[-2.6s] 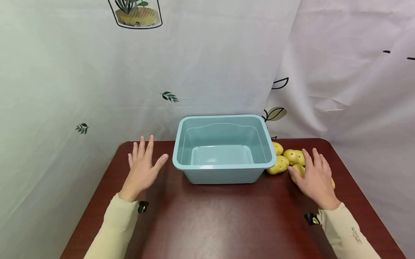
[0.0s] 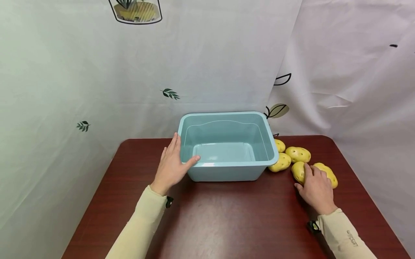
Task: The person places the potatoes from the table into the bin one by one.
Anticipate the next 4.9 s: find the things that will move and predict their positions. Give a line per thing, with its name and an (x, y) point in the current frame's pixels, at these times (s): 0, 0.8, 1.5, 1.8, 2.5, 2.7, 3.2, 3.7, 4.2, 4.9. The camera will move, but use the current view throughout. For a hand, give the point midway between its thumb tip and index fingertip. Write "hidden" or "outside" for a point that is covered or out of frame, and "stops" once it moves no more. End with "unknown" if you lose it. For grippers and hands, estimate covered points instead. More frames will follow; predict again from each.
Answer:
yellow potato: (300, 172) (300, 172) (299, 172) (298, 173) (300, 173) (302, 172) (302, 170) (301, 166) (301, 162) (299, 156)
right hand: (302, 176) (305, 177) (304, 177) (303, 177) (305, 177) (307, 177) (307, 173) (306, 169) (305, 165) (303, 160)

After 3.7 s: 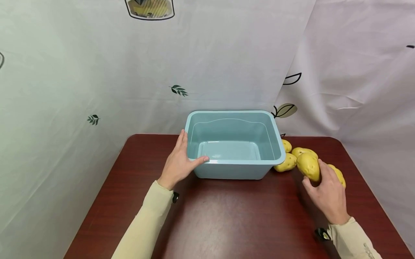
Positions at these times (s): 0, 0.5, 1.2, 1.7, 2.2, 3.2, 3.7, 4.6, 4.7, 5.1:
yellow potato: (308, 166) (308, 162) (306, 156) (303, 152) (295, 147) (281, 140) (272, 138) (262, 139) (260, 140) (259, 141)
right hand: (313, 170) (312, 166) (311, 161) (308, 157) (300, 151) (284, 144) (276, 141) (264, 142) (262, 143) (260, 144)

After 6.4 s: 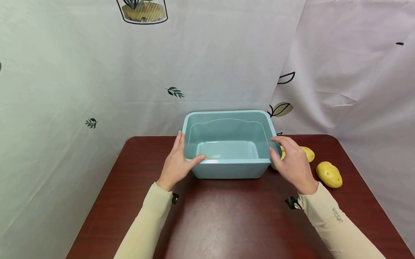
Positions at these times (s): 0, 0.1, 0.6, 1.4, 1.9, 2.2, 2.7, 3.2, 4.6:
right hand: (270, 145) (272, 145) (281, 147) (299, 156) (312, 162) (315, 164) (320, 167) (324, 169) (329, 175)

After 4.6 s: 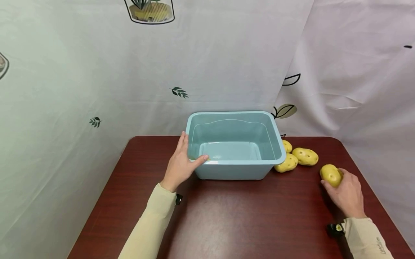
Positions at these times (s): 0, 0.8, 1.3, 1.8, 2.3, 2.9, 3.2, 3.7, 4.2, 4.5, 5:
yellow potato: (331, 175) (330, 175) (330, 175) (330, 175) (330, 174) (329, 172) (329, 170) (327, 167) (324, 164) (322, 163) (319, 159)

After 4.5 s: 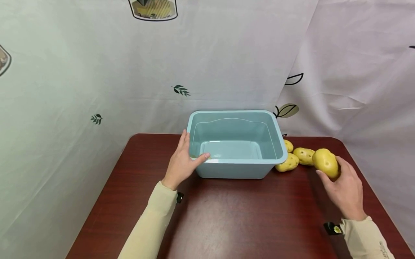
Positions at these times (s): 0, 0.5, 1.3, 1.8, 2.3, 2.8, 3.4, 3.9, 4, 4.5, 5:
yellow potato: (326, 163) (324, 160) (320, 156) (317, 154) (313, 153) (310, 151) (305, 149) (300, 147) (299, 147) (293, 146) (287, 144)
right hand: (330, 165) (327, 163) (322, 158) (320, 158) (316, 157) (311, 155) (307, 152) (301, 150) (300, 150) (294, 149) (289, 147)

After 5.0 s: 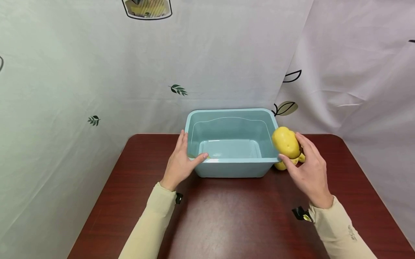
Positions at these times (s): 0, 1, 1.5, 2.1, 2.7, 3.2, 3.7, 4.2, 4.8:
yellow potato: (286, 142) (271, 140) (262, 140) (252, 141) (245, 142) (239, 143) (239, 144) (226, 155) (226, 155)
right hand: (287, 146) (272, 143) (263, 143) (252, 144) (244, 144) (237, 146) (237, 147) (237, 149) (247, 147)

